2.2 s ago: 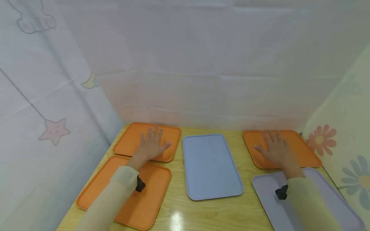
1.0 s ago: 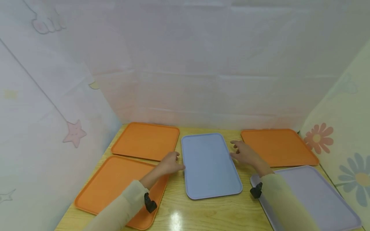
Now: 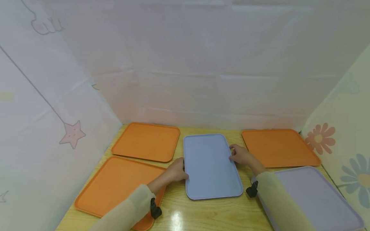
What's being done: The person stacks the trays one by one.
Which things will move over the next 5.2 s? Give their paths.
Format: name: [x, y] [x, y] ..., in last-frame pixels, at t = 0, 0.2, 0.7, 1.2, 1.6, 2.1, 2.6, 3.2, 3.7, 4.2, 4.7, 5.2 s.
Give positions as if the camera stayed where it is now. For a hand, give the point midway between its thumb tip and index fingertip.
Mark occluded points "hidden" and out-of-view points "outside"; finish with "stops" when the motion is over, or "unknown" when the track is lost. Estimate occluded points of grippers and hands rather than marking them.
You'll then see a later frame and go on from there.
orange tray: [124, 191] [124, 191] [124, 191] [124, 191] [124, 191] [124, 191] [124, 191] [124, 191] [125, 190] [128, 187] [131, 184] [153, 165]
left hand: [182, 169] [182, 167] [181, 164] [175, 161] [161, 157] [136, 157] [113, 159] [105, 160] [103, 163] unknown
right hand: [225, 153] [226, 155] [227, 157] [228, 157] [227, 157] [227, 157] [227, 157] [227, 157] [227, 157] [226, 157] [229, 155] [225, 161]

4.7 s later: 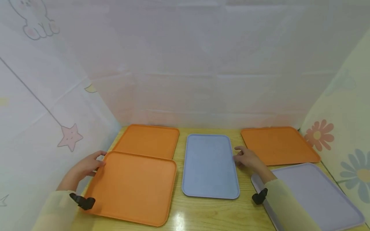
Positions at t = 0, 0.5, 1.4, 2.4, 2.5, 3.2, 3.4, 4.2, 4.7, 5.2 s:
orange tray: [132, 186] [153, 167] [187, 152] [201, 153] [202, 154] [203, 163] [204, 163] [208, 162] stops
left hand: [103, 159] [115, 154] [147, 151] [163, 159] [164, 160] [170, 153] [174, 153] [178, 153] [181, 154] [182, 155]
right hand: [229, 154] [226, 160] [212, 167] [220, 161] [222, 161] [225, 159] [226, 158] [226, 153] [227, 155] [227, 157]

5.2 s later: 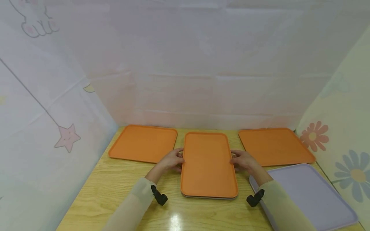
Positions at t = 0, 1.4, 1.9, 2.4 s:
right hand: [225, 157] [227, 157] [243, 153] [275, 157]

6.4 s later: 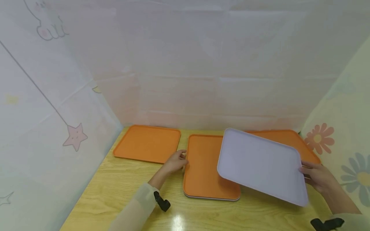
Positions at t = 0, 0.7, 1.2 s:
lavender tray: [261, 165] [232, 157] [219, 154]
right hand: [291, 165] [264, 162] [249, 164]

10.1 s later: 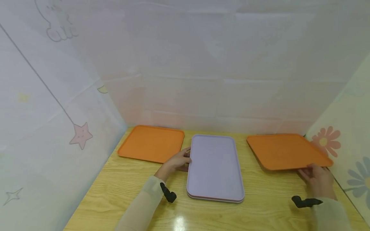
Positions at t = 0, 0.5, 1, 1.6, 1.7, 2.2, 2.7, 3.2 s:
orange tray: [287, 151] [286, 153] [275, 155] [252, 161] [248, 162] [232, 167] [223, 170] [219, 166]
right hand: [307, 161] [304, 161] [295, 161] [278, 160] [274, 159] [256, 156] [245, 155] [240, 153]

